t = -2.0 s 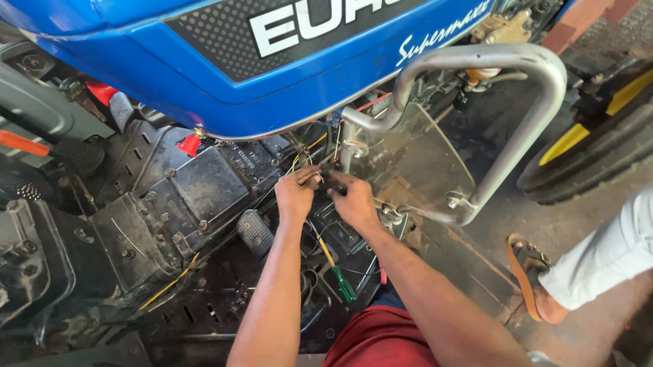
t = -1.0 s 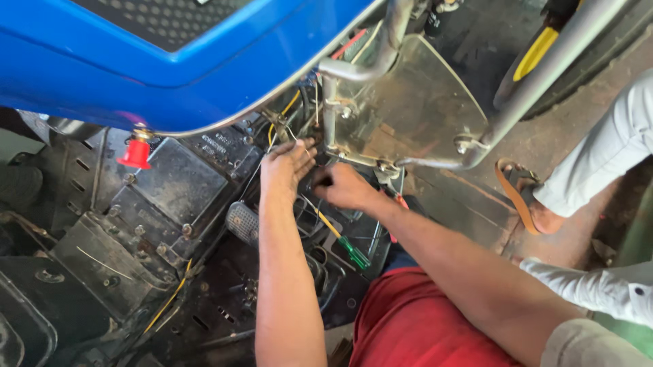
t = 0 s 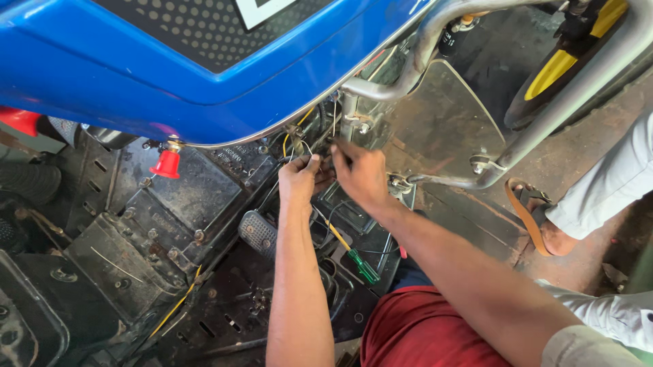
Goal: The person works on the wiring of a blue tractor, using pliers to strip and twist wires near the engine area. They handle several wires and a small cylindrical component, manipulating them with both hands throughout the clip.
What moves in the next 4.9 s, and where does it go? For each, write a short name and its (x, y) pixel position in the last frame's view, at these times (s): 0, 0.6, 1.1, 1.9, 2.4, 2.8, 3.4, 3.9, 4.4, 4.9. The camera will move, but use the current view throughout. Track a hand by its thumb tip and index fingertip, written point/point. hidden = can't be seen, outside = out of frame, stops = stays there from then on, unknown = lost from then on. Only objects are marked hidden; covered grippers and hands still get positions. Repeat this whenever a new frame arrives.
thin white wire: (329, 143) (338, 138) (346, 144) (341, 138) (341, 141) (339, 140) (335, 139) (336, 137) stops
left hand: (316, 156)/(323, 160) (314, 154)/(313, 153) (318, 153)/(322, 141) (329, 158)/(328, 149) (331, 154)/(333, 146) stops
right hand: (335, 152)/(334, 145) (333, 147)/(337, 153) (348, 158)/(356, 164) (343, 146)/(340, 154) (346, 154)/(345, 156) (339, 152)/(336, 153) (335, 155)/(334, 153) (339, 151)/(335, 155) (341, 148)/(337, 154) (339, 154)/(339, 153)

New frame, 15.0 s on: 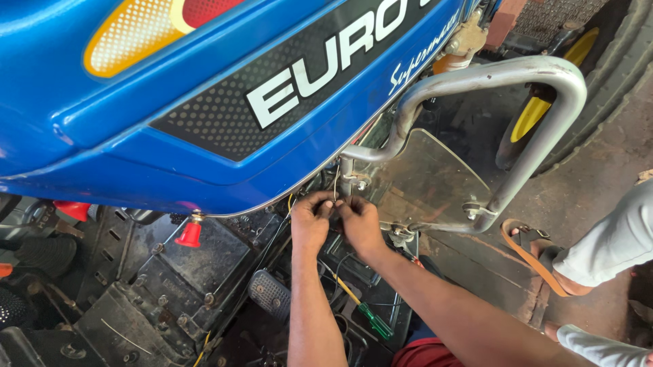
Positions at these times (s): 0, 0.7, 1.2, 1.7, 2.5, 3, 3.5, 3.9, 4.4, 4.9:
red-handled pliers: (414, 262) (414, 262) (414, 262) (414, 262) (414, 262) (414, 262) (414, 262) (414, 262) (398, 263) (404, 263)
left hand: (331, 203)/(336, 196) (318, 202)/(314, 193) (315, 199)/(310, 192) (328, 206)/(331, 197) stops
right hand: (341, 203)/(340, 206) (342, 219)/(341, 201) (336, 222)/(336, 202) (341, 203)/(341, 195) (342, 211)/(336, 200) (340, 203)/(334, 211) (413, 281)/(422, 250) (397, 288)/(416, 252) (394, 285)/(404, 270) (402, 299)/(408, 264)

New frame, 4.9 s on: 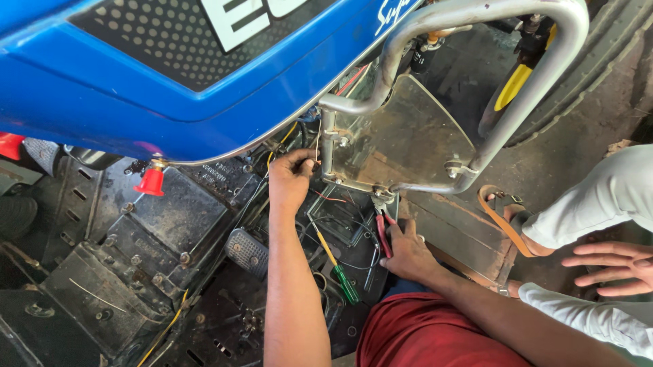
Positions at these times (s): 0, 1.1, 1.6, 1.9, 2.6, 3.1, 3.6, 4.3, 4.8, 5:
red-handled pliers: (386, 226) (366, 198) (355, 192) (351, 199) (352, 184) (349, 200) (356, 187) (353, 202) (363, 190) (360, 183)
right hand: (381, 263)/(389, 230) (388, 227)/(367, 198) (376, 218)/(357, 200) (380, 234)/(351, 213) (377, 214)/(363, 186) (377, 236)/(347, 211) (380, 219)/(365, 188) (376, 237)/(351, 217) (383, 230)/(368, 192) (385, 216)/(367, 185)

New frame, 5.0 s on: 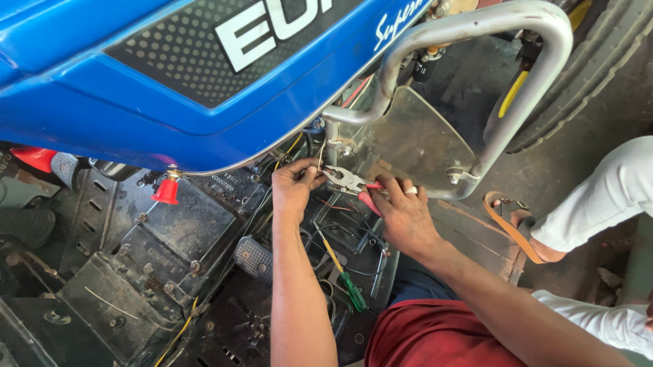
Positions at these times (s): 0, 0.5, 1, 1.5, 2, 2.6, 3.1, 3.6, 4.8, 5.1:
red-handled pliers: (364, 190) (362, 190) (364, 215) (427, 278) (411, 313) (374, 312) (353, 310) (373, 299) stops
black electrical tape roll: (322, 287) (322, 287) (322, 287) (322, 287) (322, 287) (322, 287) (327, 286) (332, 285) (385, 203) (388, 201)
left hand: (315, 168)/(320, 162) (315, 168)/(320, 163) (319, 169)/(324, 161) (325, 176)/(320, 167) (318, 166)/(317, 169) (311, 164)/(318, 168) (319, 167)/(315, 166) (307, 179)/(318, 162) (378, 203)/(386, 187) (400, 223)/(397, 185)
right hand: (389, 222)/(371, 191) (388, 214)/(372, 191) (394, 239)/(362, 219) (464, 292)/(433, 278) (431, 308)/(401, 307) (384, 313)/(375, 305) (362, 307)/(361, 300) (343, 302)/(339, 297) (384, 230)/(388, 218) (392, 224)/(396, 214)

